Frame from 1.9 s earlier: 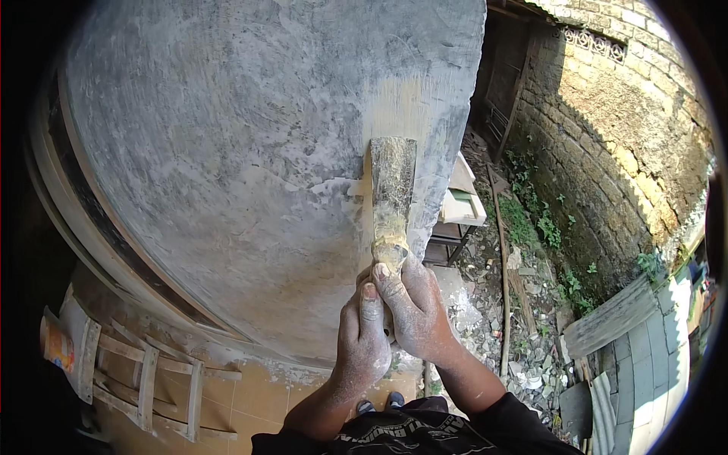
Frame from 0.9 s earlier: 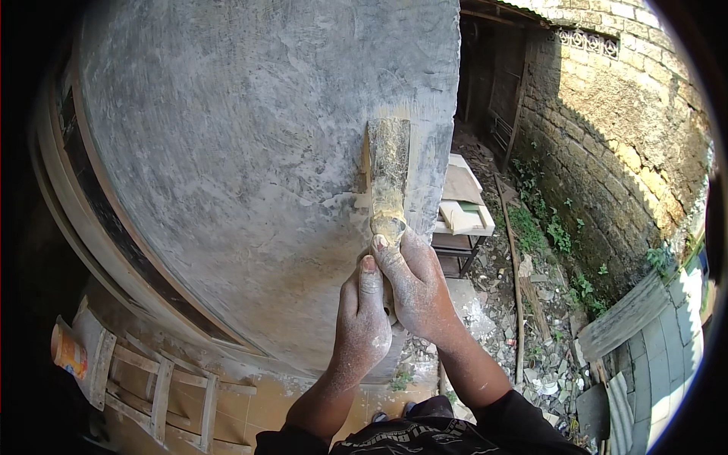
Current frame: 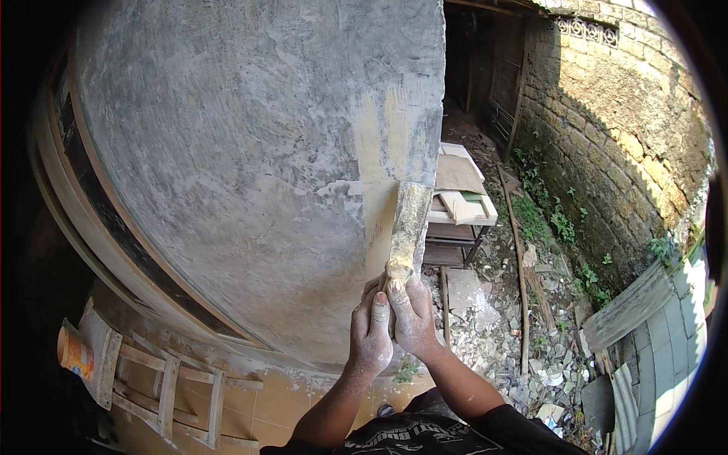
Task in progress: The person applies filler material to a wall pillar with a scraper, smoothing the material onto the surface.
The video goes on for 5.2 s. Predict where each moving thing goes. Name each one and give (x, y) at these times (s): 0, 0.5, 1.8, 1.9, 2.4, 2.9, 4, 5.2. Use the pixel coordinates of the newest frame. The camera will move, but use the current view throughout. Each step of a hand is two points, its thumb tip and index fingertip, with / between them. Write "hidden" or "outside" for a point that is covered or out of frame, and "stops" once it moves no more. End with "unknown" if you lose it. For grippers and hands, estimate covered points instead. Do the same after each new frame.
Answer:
metal putty scraper: (402, 253) (397, 235) (392, 186) (390, 183) (398, 238) (396, 222) (387, 179) (402, 225)
left hand: (379, 292)/(391, 279) (377, 278)/(397, 269) (370, 234)/(384, 238) (362, 230)/(385, 230) (377, 279)/(399, 269) (373, 268)/(398, 264) (362, 230)/(383, 235) (381, 270)/(403, 269)
right hand: (393, 285)/(385, 283) (392, 265)/(389, 270) (384, 231)/(382, 221) (386, 218)/(381, 213) (393, 266)/(392, 267) (387, 261)/(394, 261) (377, 235)/(379, 217) (393, 264)/(395, 256)

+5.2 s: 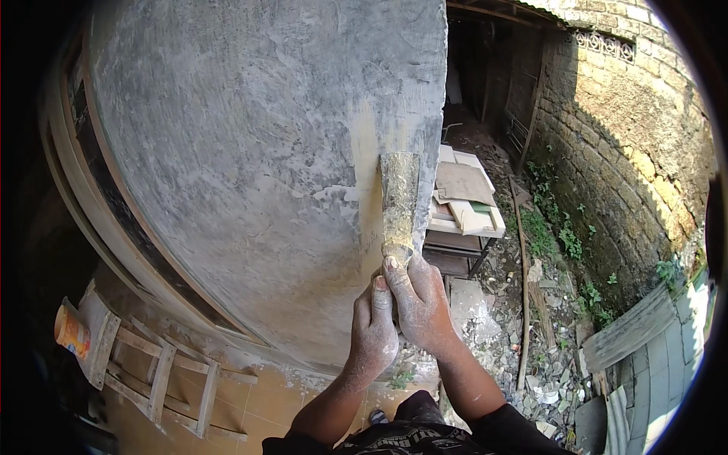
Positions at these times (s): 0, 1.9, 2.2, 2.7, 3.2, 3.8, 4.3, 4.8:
metal putty scraper: (398, 233) (412, 208) (411, 196) (408, 193) (387, 282) (387, 262) (387, 262) (380, 248)
left hand: (374, 277)/(397, 278) (384, 258)/(402, 257) (384, 249)/(406, 252) (374, 248)/(399, 247) (367, 316)/(390, 312) (364, 306)/(390, 304) (363, 302)/(391, 297) (357, 291)/(386, 283)
right hand: (385, 272)/(389, 264) (402, 254)/(399, 241) (396, 255)/(399, 229) (394, 249)/(396, 230) (385, 312)/(388, 313) (375, 310)/(374, 291) (376, 302)/(378, 284) (368, 290)/(376, 282)

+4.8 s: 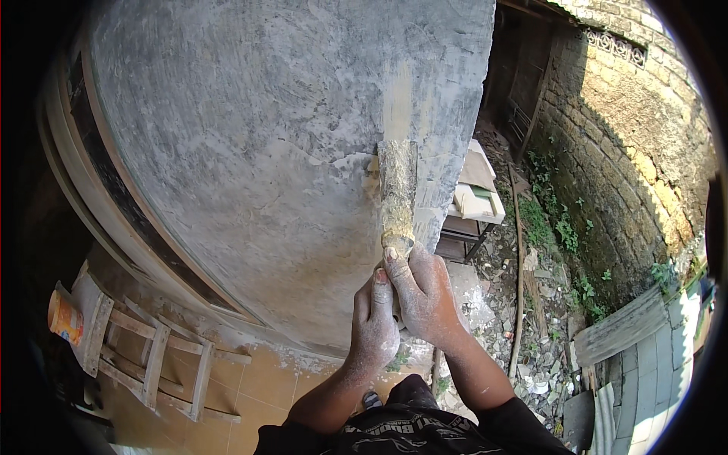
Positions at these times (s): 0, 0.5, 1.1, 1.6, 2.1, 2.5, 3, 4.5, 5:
metal putty scraper: (397, 224) (397, 189) (387, 218) (339, 280) (328, 281) (379, 240) (379, 224) (377, 214) (377, 205)
left hand: (371, 269)/(399, 262) (364, 245)/(389, 243) (360, 264)/(390, 262) (317, 310)/(342, 301) (314, 316)/(340, 303) (367, 285)/(386, 260) (365, 274)/(384, 253) (362, 266)/(378, 243) (361, 257)/(376, 235)
right hand: (385, 269)/(391, 260) (388, 229)/(397, 239) (379, 257)/(390, 258) (335, 299)/(346, 298) (325, 306)/(324, 296) (368, 267)/(359, 268) (373, 256)/(368, 258) (376, 244)/(368, 256) (375, 234)/(365, 252)

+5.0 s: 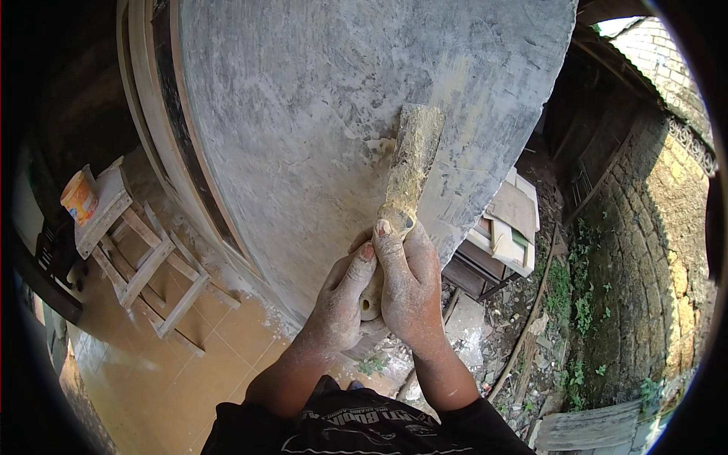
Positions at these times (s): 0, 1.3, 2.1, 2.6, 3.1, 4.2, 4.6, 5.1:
metal putty scraper: (399, 200) (397, 194) (408, 186) (425, 162) (407, 218) (408, 189) (406, 213) (413, 203)
left hand: (362, 245)/(389, 231) (354, 242)/(388, 234) (361, 244)/(395, 218) (378, 219)/(412, 206) (362, 278)/(402, 251) (362, 249)/(399, 224) (360, 272)/(396, 245) (367, 265)/(401, 237)
right hand: (384, 227)/(370, 242) (377, 222)/(361, 236) (391, 201)/(360, 217) (402, 185)/(380, 194) (386, 235)/(363, 245) (387, 204)/(362, 219) (384, 230)/(361, 238) (389, 221)/(367, 230)

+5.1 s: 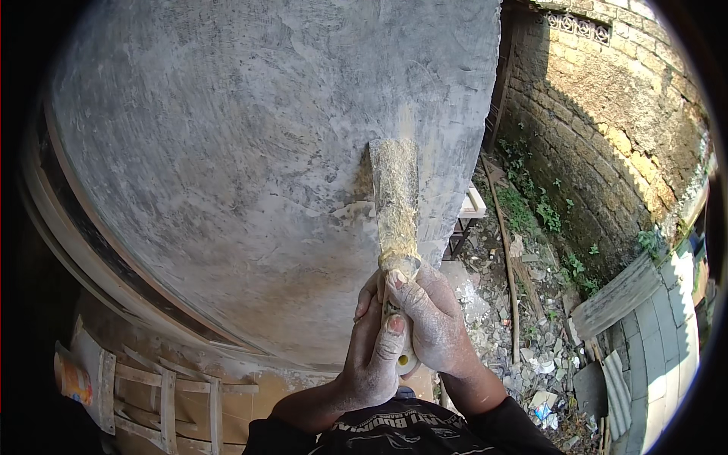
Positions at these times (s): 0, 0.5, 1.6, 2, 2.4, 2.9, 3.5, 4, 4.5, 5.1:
metal putty scraper: (398, 247) (400, 241) (429, 329) (424, 335) (432, 335) (428, 318) (368, 254) (382, 288) (390, 289) (393, 282)
left hand: (395, 318)/(397, 274) (395, 310)/(398, 270) (407, 368)/(407, 363) (396, 377)/(398, 374) (394, 368)/(390, 370) (404, 365)/(414, 369) (365, 332)/(372, 286) (384, 350)/(380, 314) (396, 351)/(387, 308) (399, 339)/(388, 297)
right hand: (395, 277)/(375, 291) (399, 266)/(377, 279) (419, 341)/(420, 344) (417, 345)/(422, 347) (428, 347)/(421, 353) (425, 352)/(402, 339) (373, 289)/(345, 309) (387, 314)/(365, 331) (394, 312)/(376, 328) (390, 309)/(377, 314)

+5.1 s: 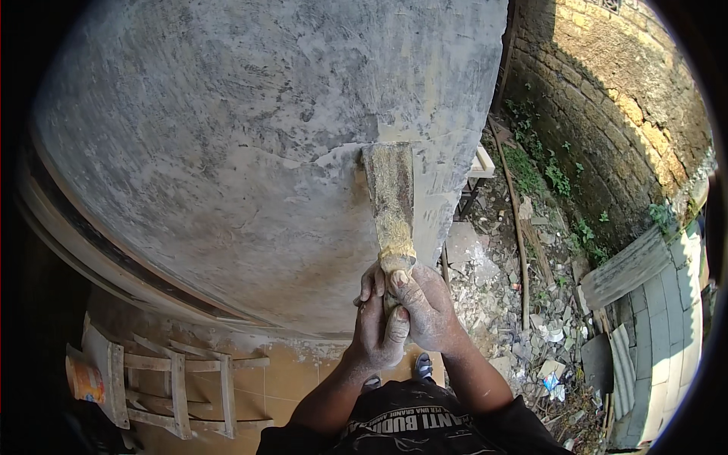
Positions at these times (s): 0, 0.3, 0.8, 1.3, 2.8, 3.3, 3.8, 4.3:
metal putty scraper: (396, 245) (389, 235) (385, 244) (383, 236) (396, 241) (393, 229) (399, 244) (399, 243)
left hand: (404, 312)/(391, 262) (399, 300)/(384, 249) (394, 308)/(377, 254) (391, 304)/(378, 255) (407, 312)/(391, 259) (403, 304)/(387, 255) (409, 311)/(392, 262) (410, 305)/(396, 258)
right hand: (392, 277)/(378, 283) (385, 266)/(371, 268) (383, 272)/(366, 279) (381, 269)/(364, 275) (395, 272)/(375, 281) (391, 264)/(373, 272) (399, 271)/(383, 285) (396, 275)/(382, 274)

